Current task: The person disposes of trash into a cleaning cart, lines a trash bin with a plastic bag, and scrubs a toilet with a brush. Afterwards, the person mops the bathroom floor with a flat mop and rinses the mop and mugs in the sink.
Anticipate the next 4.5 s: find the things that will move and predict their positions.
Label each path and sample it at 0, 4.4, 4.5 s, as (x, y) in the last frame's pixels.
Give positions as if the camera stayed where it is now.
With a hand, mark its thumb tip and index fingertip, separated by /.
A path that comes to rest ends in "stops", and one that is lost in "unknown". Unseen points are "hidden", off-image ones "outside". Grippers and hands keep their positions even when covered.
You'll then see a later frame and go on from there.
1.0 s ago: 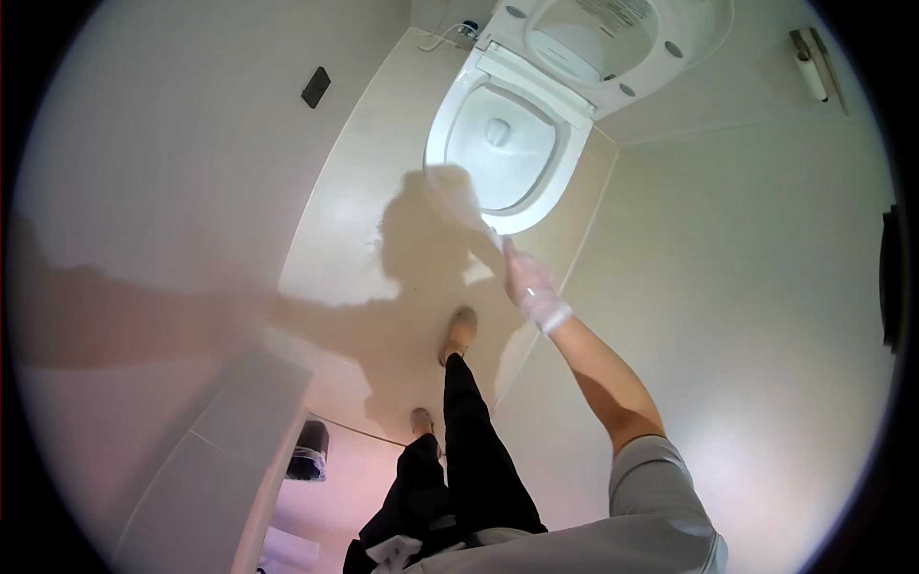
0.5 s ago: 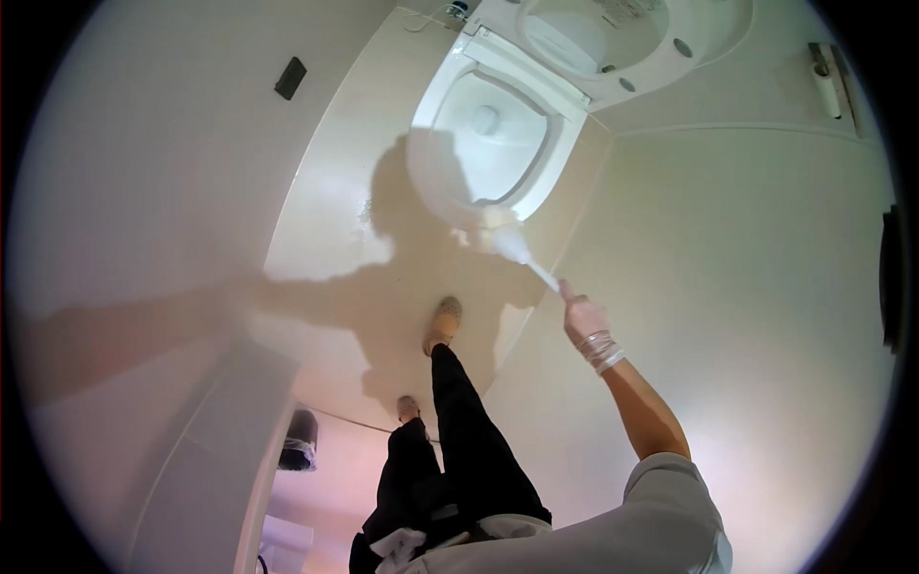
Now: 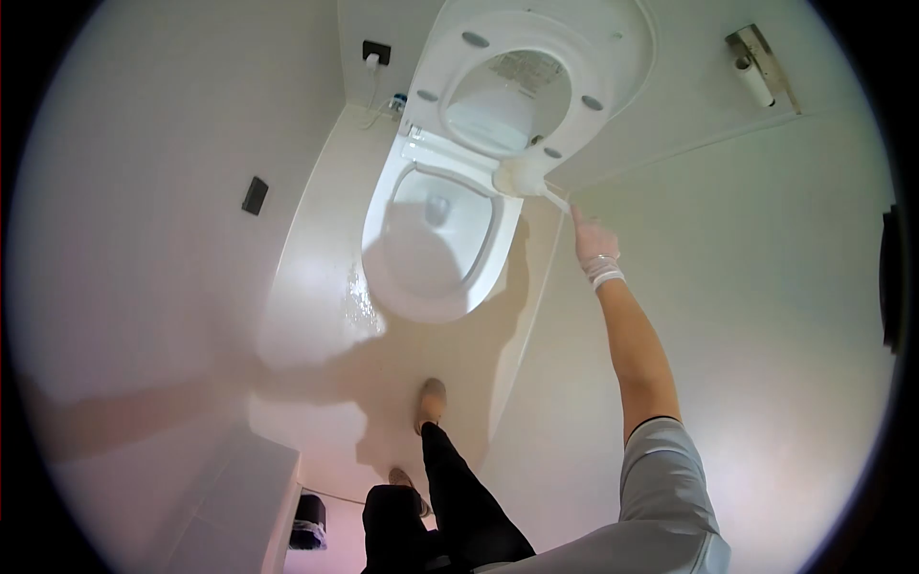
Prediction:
white toilet brush: (544, 191) hidden (457, 195)

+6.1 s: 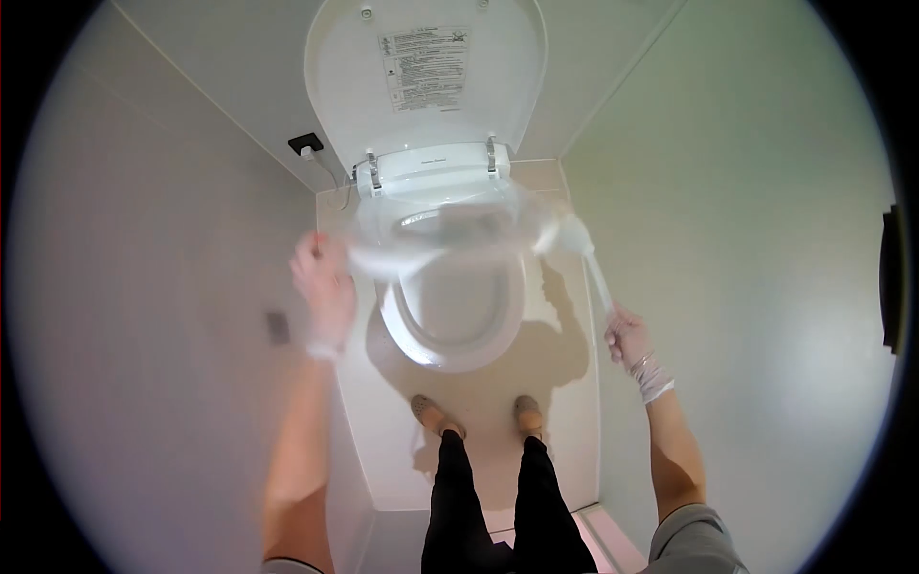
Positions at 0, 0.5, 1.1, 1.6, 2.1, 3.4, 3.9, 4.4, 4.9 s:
white toilet brush: (589, 257) (432, 236) (499, 406) (469, 233) (524, 303) (460, 295) (424, 245) (576, 176) (357, 178)
white toilet seat: (438, 237) (449, 288) (449, 288) (449, 288) (449, 288) (443, 123) (436, 122) stops
left hand: (336, 277)/(346, 240) (392, 408)/(385, 380) (406, 542)/(409, 539) (426, 441)/(431, 434) (454, 392)/(447, 377) (371, 64)/(396, 65) (254, 270)/(277, 259) (171, 551)/(130, 525) unknown
right hand: (608, 318)/(604, 304) (434, 273)/(433, 273) (534, 446)/(529, 417) (493, 289)/(492, 256) (565, 346)/(555, 314) (473, 324)/(471, 305) (470, 289)/(459, 266) (656, 208)/(626, 180) (451, 211)/(414, 183)

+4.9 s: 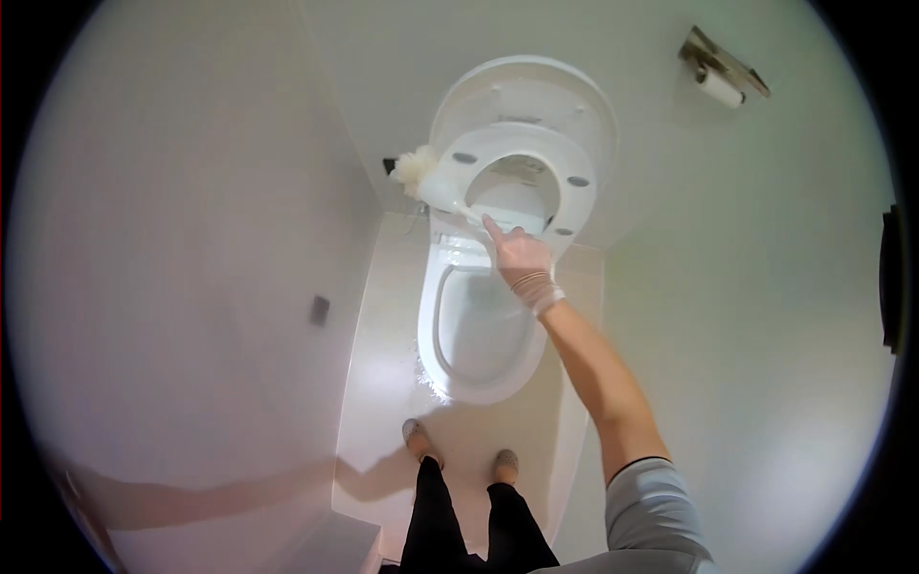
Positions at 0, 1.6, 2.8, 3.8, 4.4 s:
white toilet brush: (455, 202) hidden (506, 412) (545, 475) (438, 448)

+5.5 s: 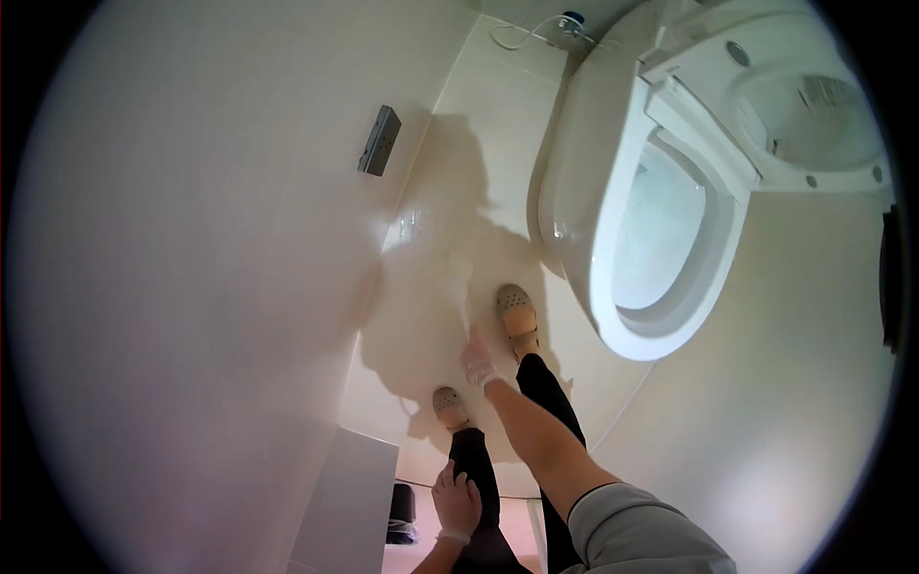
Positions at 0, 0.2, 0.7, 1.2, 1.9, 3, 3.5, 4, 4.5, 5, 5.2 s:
white toilet brush: (464, 301) (453, 334) (662, 273) (709, 264) (695, 359) (682, 345) (666, 351) (454, 566) outside outside (444, 565)
left hand: (471, 482)/(464, 473) (442, 496)/(434, 486) outside/(403, 569) outside outside outside outside outside outside outside outside
right hand: (468, 342)/(472, 332) (469, 382)/(465, 380) (661, 313)/(659, 296) (725, 294)/(726, 277) (708, 385)/(709, 374) (676, 369)/(673, 371) (664, 395)/(665, 384) outside outside outside outside

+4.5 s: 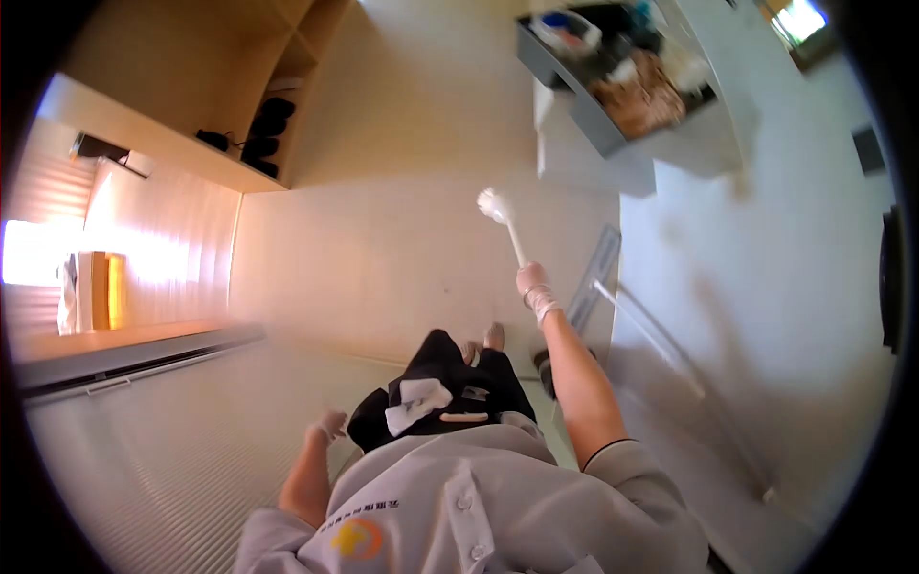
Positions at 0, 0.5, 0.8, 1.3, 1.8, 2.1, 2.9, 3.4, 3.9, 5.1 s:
white toilet brush: (511, 231) (461, 21) (478, 221) (482, 169) outside (625, 12) (690, 65) hidden hidden hidden
flat mop: (653, 330) (653, 330) (653, 330) (653, 330) (653, 330) (653, 330) (653, 330) (636, 236) (538, 260) (558, 424)
left hand: (349, 421)/(348, 424) (308, 364)/(310, 369) (235, 291)/(238, 298) (251, 255)/(252, 261) (301, 134)/(307, 138) (350, 122)/(350, 130) (561, 130)/(562, 143) (811, 271)/(827, 249) (819, 179)/(816, 208) (598, 472)/(587, 464)
right hand: (518, 265)/(520, 268) (451, 41)/(458, 48) (474, 215)/(476, 222) (478, 156)/(482, 160) (487, 18)/(491, 21) (638, 18)/(642, 27) (687, 380)/(684, 393) (668, 259)/(667, 258) (578, 265)/(582, 269) (570, 466)/(569, 466)

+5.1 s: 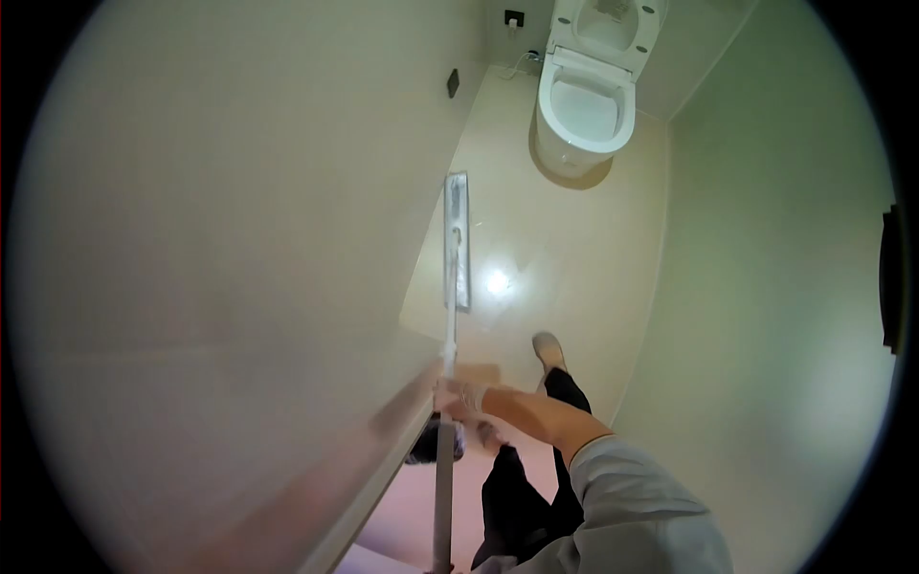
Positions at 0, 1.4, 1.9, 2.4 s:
flat mop: (449, 366) hidden (586, 320) (661, 212)

